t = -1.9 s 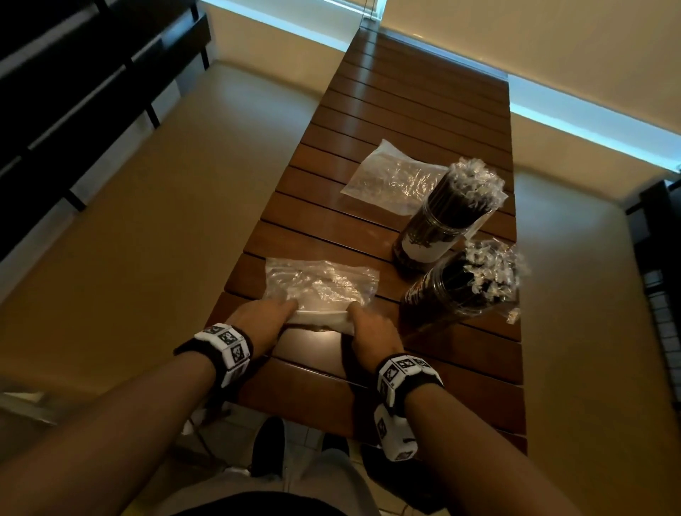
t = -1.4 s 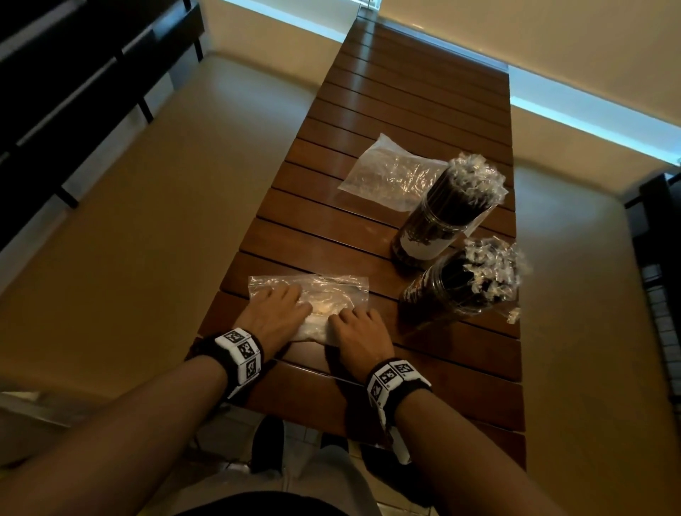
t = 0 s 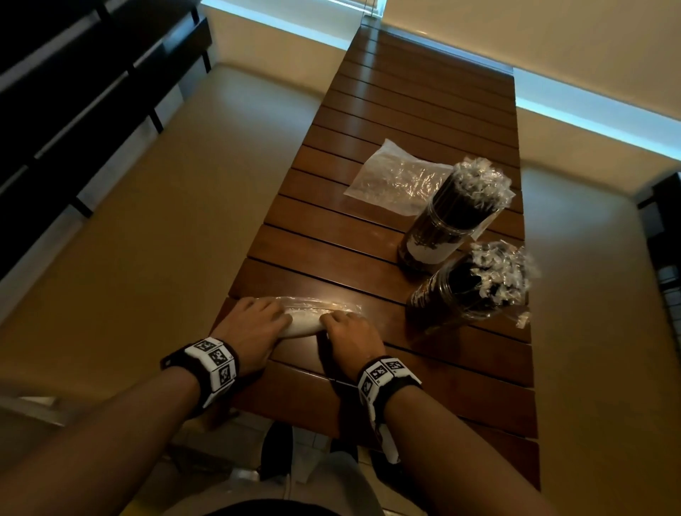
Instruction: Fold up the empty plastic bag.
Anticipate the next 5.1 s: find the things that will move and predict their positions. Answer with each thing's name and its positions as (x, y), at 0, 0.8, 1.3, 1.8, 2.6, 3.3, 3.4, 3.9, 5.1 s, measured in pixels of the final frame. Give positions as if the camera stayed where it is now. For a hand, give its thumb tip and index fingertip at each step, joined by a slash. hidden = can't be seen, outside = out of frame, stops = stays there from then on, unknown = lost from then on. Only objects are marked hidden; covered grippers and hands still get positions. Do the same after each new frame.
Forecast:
clear plastic zip bag: (304, 317) (301, 324) (311, 321) (326, 325) (321, 335) (330, 321) (332, 319) (337, 317) (378, 281)
left hand: (265, 352)/(280, 328) (275, 329)/(259, 304) (290, 311)/(282, 293) (315, 342)/(325, 326) (300, 342)/(293, 350) (322, 317)/(315, 320) (324, 313)/(317, 318) (330, 312)/(329, 315) (354, 187)/(341, 183)
right hand: (329, 333)/(323, 324) (344, 324)/(346, 307) (312, 346)/(304, 325) (308, 348)/(306, 350) (312, 375)/(321, 332) (340, 313)/(338, 323) (339, 317)/(341, 313) (333, 332)/(338, 309) (372, 285)/(376, 283)

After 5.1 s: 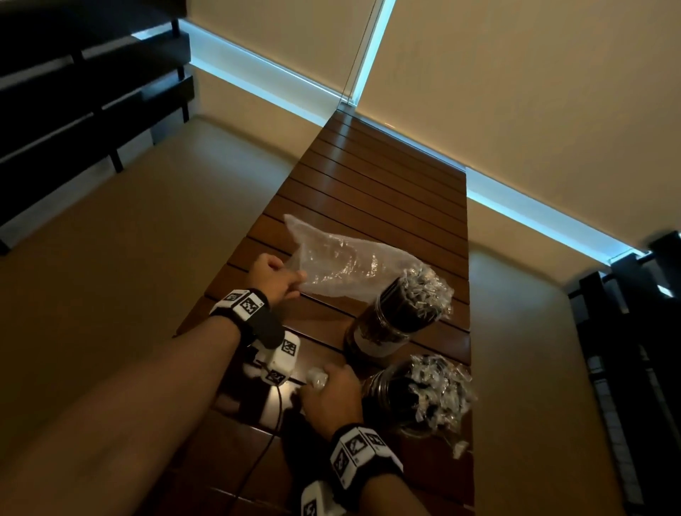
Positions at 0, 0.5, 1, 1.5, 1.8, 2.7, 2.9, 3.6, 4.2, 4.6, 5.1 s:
clear plastic zip bag: (317, 379) (293, 360) hidden hidden hidden hidden hidden hidden hidden hidden hidden
clear plastic zip bag: (349, 264) (272, 272) (193, 367) (244, 401) (232, 427) (258, 414) (258, 417) (256, 416) (259, 422) (258, 412) (257, 404)
left hand: (304, 273)/(291, 267) (203, 301)/(207, 299) (178, 455)/(192, 447) (145, 457)/(172, 457) (139, 464)/(146, 473) (197, 435)/(216, 411) (198, 484)/(226, 436) (191, 413)/(205, 406) (210, 420)/(227, 406) (196, 456)/(249, 421) (198, 404)/(221, 387)
right hand: (310, 383)/(315, 380) (284, 373)/(286, 358) (275, 443)/(247, 390) (270, 460)/(260, 449) (264, 515)/(252, 455) (295, 464)/(308, 456) (303, 469)/(315, 453) (297, 466)/(296, 462) (301, 445)/(306, 421) (293, 466)/(283, 424) (298, 437)/(300, 424)

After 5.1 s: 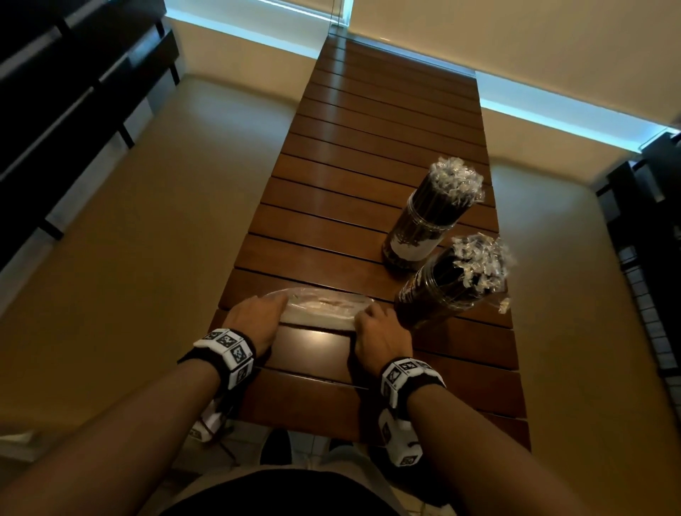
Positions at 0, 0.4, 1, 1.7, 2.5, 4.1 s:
clear plastic zip bag: (319, 309) (314, 325) (300, 324) (337, 326) (326, 339) (365, 315)
left hand: (271, 314)/(285, 301) (265, 314)/(268, 309) (268, 312)/(262, 305) (320, 326)/(327, 315) (317, 347)/(307, 348) (360, 327)/(367, 306)
right hand: (359, 330)/(358, 322) (356, 325)/(363, 326) (335, 341)/(329, 319) (324, 353)/(331, 347) (318, 387)/(331, 341) (368, 331)/(390, 300)

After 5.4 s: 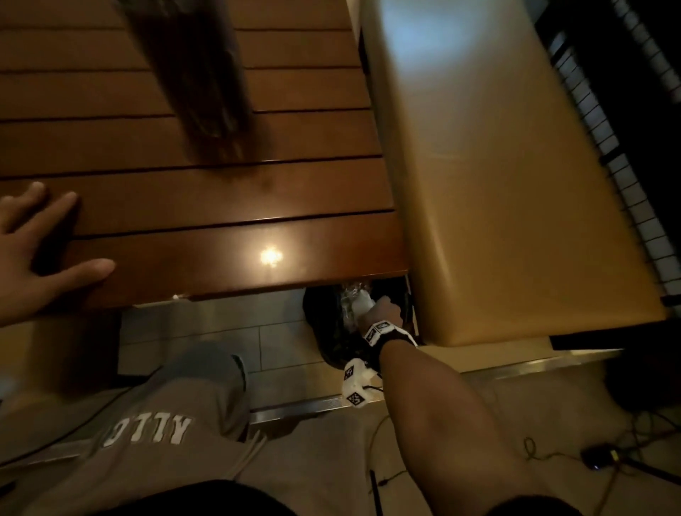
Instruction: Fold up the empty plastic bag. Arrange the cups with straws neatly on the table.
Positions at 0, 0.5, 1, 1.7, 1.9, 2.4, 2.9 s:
clear cup of black straws: (186, 48) (186, 48) (186, 48) (186, 48) (191, 21) (223, 19) outside

